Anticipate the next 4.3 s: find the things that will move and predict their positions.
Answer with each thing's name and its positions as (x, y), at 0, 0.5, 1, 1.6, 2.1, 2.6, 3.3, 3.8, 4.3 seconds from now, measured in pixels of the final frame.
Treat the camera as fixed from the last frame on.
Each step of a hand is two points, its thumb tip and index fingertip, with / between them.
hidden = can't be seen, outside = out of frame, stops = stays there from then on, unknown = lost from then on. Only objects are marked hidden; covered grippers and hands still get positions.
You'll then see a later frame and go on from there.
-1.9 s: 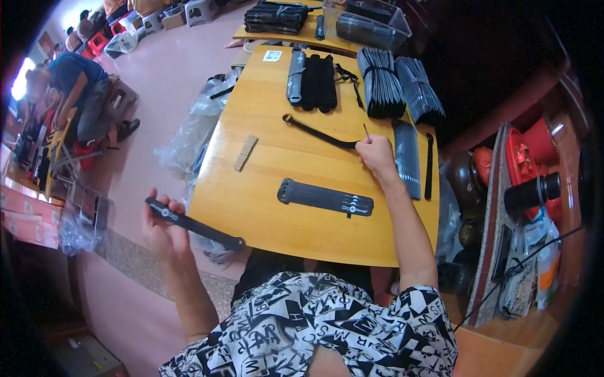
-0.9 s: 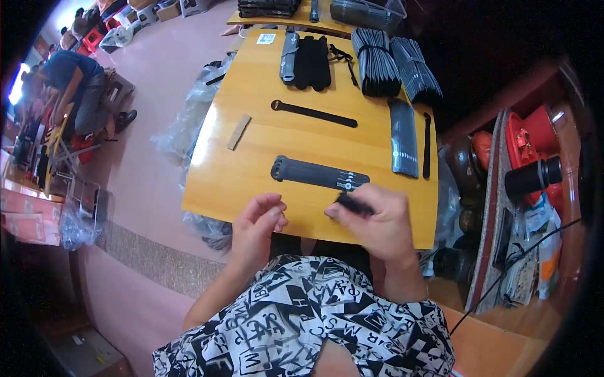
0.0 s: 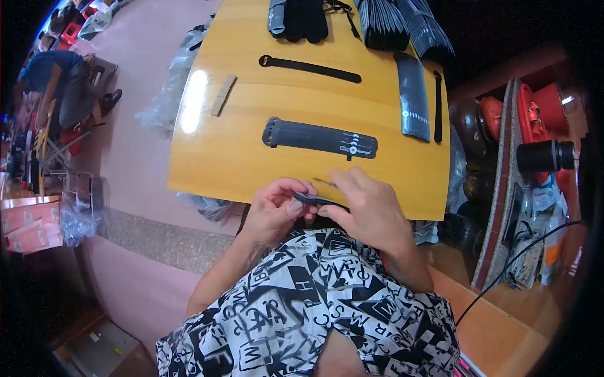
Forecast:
stack of gray hook-and-loop straps with white logo: (323, 202) (309, 196) (337, 194) (345, 201) (348, 204) (355, 200) (364, 194) stops
left hand: (300, 204)/(304, 188) (260, 194)/(269, 180) (289, 205)/(300, 189) (298, 209)/(309, 197) (300, 209)/(313, 200) (314, 220)/(323, 212) (325, 223)/(333, 216) (337, 225)/(338, 196) (330, 219)/(335, 197)
right hand: (335, 207)/(336, 189) (330, 213)/(322, 181) (329, 225)/(312, 198) (342, 231)/(324, 206) (342, 232)/(325, 207) (349, 244)/(332, 217) (356, 249)/(342, 223) (357, 238)/(346, 206) (355, 232)/(339, 208)

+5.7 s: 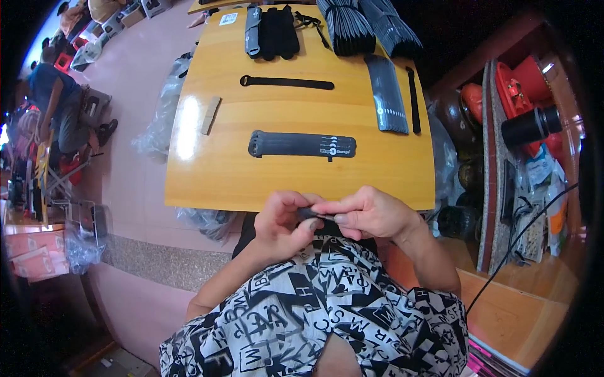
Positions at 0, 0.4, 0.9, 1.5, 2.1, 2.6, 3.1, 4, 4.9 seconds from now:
stack of gray hook-and-loop straps with white logo: (321, 212) (344, 202) (345, 206) (345, 208) (349, 203) (346, 216) (352, 218) (365, 223) (373, 217)
left hand: (314, 222)/(306, 200) (314, 216)/(306, 200) (314, 216)/(306, 200) (315, 217)/(318, 201) (318, 221)/(325, 211) (320, 227)/(328, 216) (327, 230)/(332, 219) (341, 236)/(347, 226) (348, 230)/(353, 222)
right hand: (338, 224)/(312, 214) (341, 224)/(321, 200) (348, 233)/(329, 204) (346, 234)/(330, 209) (352, 236)/(334, 212) (356, 239)/(337, 217) (358, 249)/(340, 221) (365, 256)/(353, 233) (374, 253)/(360, 225)

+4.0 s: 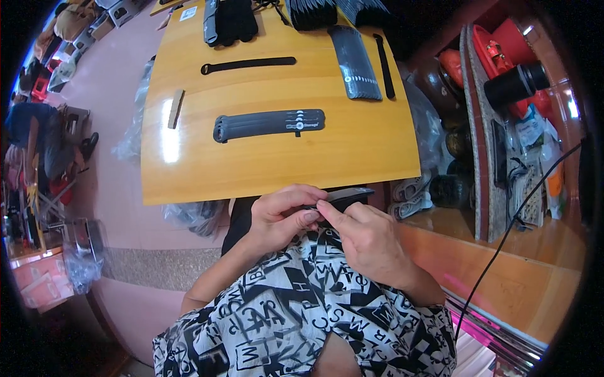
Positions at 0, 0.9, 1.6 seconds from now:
right hand: (344, 233)/(327, 209) (355, 229)/(335, 199) (348, 217)/(324, 195)

